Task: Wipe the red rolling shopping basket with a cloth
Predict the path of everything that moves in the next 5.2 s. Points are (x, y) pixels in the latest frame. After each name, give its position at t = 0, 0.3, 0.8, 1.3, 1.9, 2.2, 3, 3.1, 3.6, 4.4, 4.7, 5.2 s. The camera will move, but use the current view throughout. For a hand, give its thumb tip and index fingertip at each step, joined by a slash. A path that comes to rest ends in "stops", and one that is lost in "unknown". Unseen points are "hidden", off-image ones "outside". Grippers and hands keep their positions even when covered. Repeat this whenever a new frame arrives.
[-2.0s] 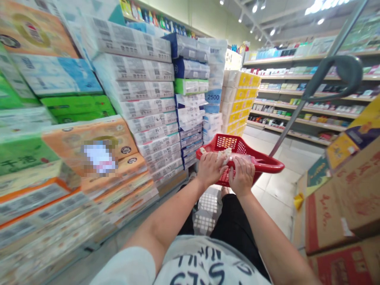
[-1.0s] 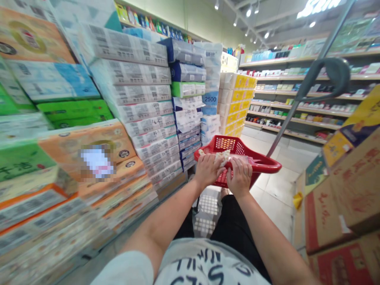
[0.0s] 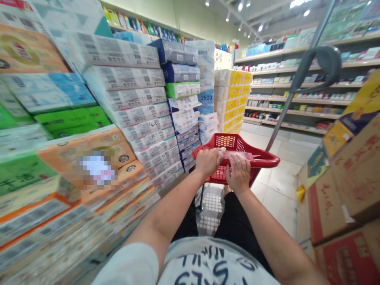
left hand: (225, 159)/(221, 151) (225, 158)/(220, 152) (225, 159)/(221, 150) (226, 162)/(222, 152) (224, 160)/(220, 152) (224, 159)/(220, 151) (224, 158)/(221, 152) (224, 157)/(221, 152) (224, 161)/(220, 152) (229, 170)/(230, 154) (227, 152)/(228, 149) (228, 155)/(230, 148)

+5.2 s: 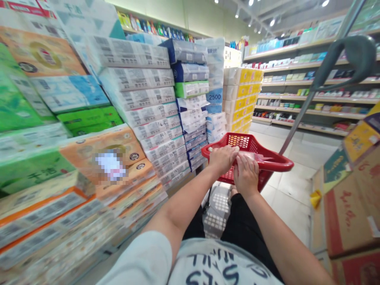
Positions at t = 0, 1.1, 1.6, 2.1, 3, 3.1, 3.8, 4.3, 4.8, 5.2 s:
patterned cream cloth: (232, 150) (230, 156) (231, 156) (230, 155) (235, 150) (237, 148) (236, 157) (231, 155) stops
left hand: (238, 156)/(240, 149) (233, 161)/(233, 151) (234, 163)/(235, 152) (233, 160)/(235, 151) (232, 148)/(233, 136) unknown
right hand: (237, 166)/(236, 156) (235, 169)/(236, 158) (235, 169)/(236, 157) (236, 169)/(236, 157) (228, 164)/(231, 148) (225, 163)/(225, 150) (236, 159)/(235, 153) (231, 160)/(232, 152) stops

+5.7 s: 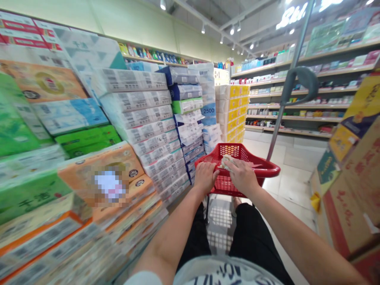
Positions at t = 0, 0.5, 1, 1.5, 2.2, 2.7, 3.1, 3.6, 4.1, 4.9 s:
patterned cream cloth: (229, 162) (231, 162) (231, 164) (231, 166) (231, 165) (228, 166) (233, 167) (237, 168) (235, 167) (238, 169)
left hand: (219, 171)/(216, 167) (220, 171)/(217, 167) (220, 170)/(216, 167) (220, 171)/(217, 166) (223, 174)/(218, 168) (218, 174)/(215, 169) (206, 182)/(208, 172) outside outside (226, 169)/(224, 161)
right hand: (231, 172)/(224, 165) (229, 173)/(227, 164) (226, 176)/(225, 164) (228, 175)/(225, 166) (229, 176)/(228, 167) (225, 174)/(226, 166) (233, 176)/(233, 167) (235, 178)/(236, 166) (235, 175)/(232, 166) (242, 177)/(237, 165)

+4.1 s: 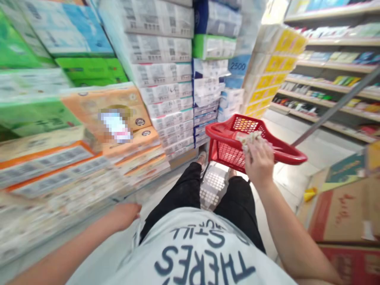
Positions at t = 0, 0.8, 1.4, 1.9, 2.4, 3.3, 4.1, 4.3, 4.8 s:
patterned cream cloth: (252, 142) (255, 145) (261, 145) (255, 149) (253, 140) (256, 136) (245, 139) (242, 147) (248, 143)
left hand: (142, 216)/(142, 216) (240, 141)/(240, 133) stops
right hand: (249, 150)/(249, 141) (256, 155)/(255, 140) (255, 156)/(255, 142) (253, 157)/(254, 144) (254, 146)/(251, 137) (257, 144)/(257, 132) (245, 146)/(242, 136) (244, 150)/(242, 137) (248, 147)/(246, 138)

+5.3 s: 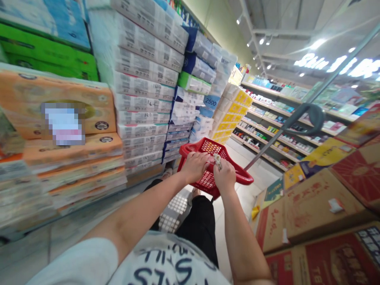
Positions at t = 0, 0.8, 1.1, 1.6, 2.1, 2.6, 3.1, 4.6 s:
patterned cream cloth: (217, 162) (216, 164) (214, 167) (214, 163) (219, 159) (210, 162) stops
left hand: (209, 164)/(210, 157) (208, 164)/(210, 157) (208, 163)/(210, 157) (209, 164)/(210, 157) (208, 164)/(210, 156) (200, 165)/(203, 154) (202, 171)/(202, 155) (204, 169)/(203, 157)
right hand: (216, 167)/(216, 161) (215, 169)/(216, 161) (214, 167)/(216, 160) (212, 164)/(212, 160) (215, 162)/(218, 154) (210, 163)/(210, 155) (207, 170)/(207, 159) (209, 168)/(210, 157)

